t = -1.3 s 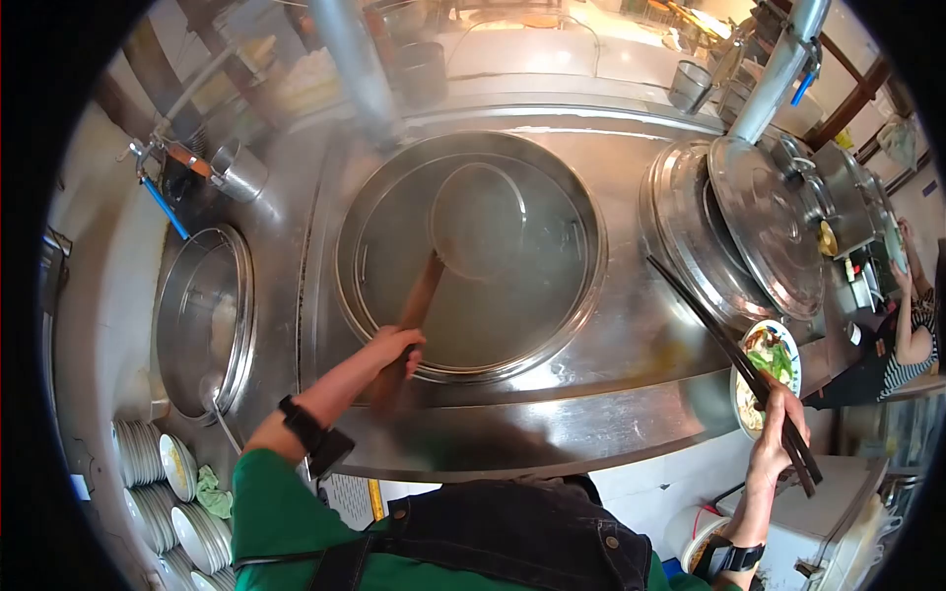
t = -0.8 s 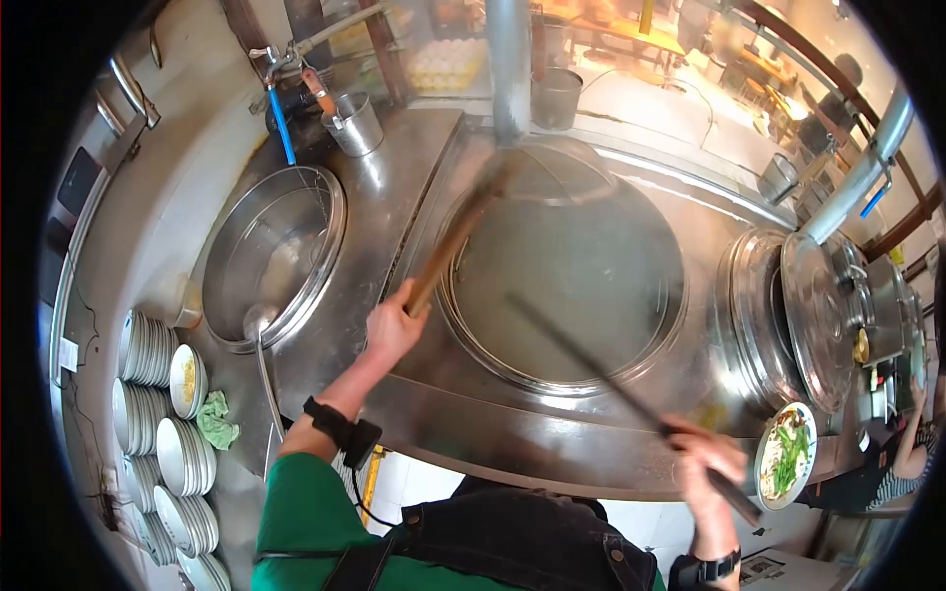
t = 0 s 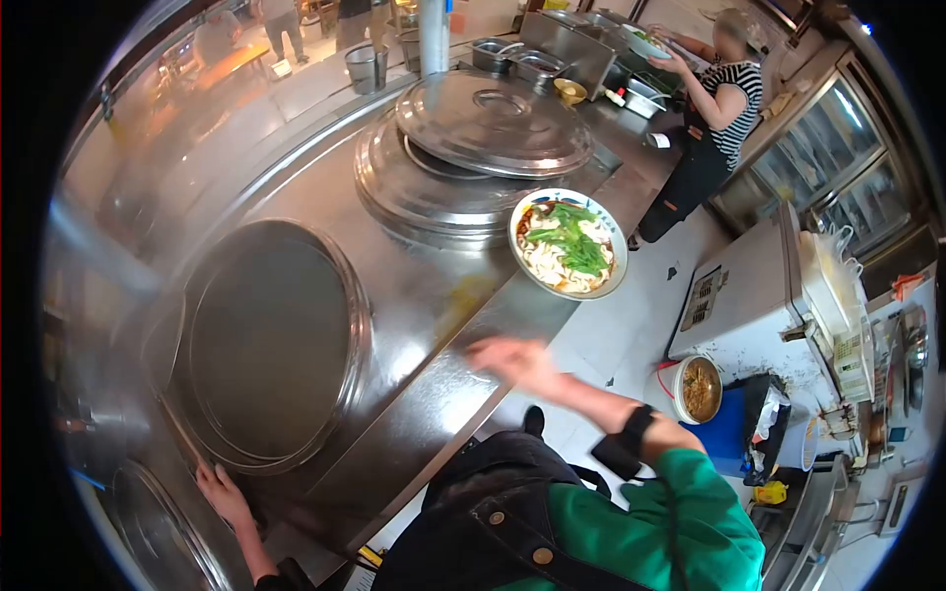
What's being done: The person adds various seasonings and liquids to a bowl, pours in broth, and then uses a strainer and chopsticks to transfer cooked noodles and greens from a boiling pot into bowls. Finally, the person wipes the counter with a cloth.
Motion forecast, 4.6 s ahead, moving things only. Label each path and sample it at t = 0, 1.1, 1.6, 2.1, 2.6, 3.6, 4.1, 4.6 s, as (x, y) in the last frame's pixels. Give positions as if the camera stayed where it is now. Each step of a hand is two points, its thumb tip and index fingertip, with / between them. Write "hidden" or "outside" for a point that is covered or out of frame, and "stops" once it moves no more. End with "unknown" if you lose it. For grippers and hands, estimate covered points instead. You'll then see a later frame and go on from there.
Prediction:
wire strainer with wooden handle: (167, 402) hidden hidden hidden (178, 431) stops
bowl of noodles and greens: (568, 244) (631, 186) (653, 138) stops
green cloth: outside outside outside outside outside outside outside (456, 374)
left hand: (216, 465)/(198, 455) (597, 190)/(580, 188) (631, 135)/(618, 134) (637, 134)/(622, 138) (571, 396)/(556, 385) outside outside (389, 565)/(374, 537)
right hand: (488, 358)/(478, 355) (663, 198)/(650, 207) (677, 150)/(668, 156) (682, 154)/(666, 159) (617, 311)/(608, 318) (391, 557)/(378, 546) outside (463, 413)/(458, 396)

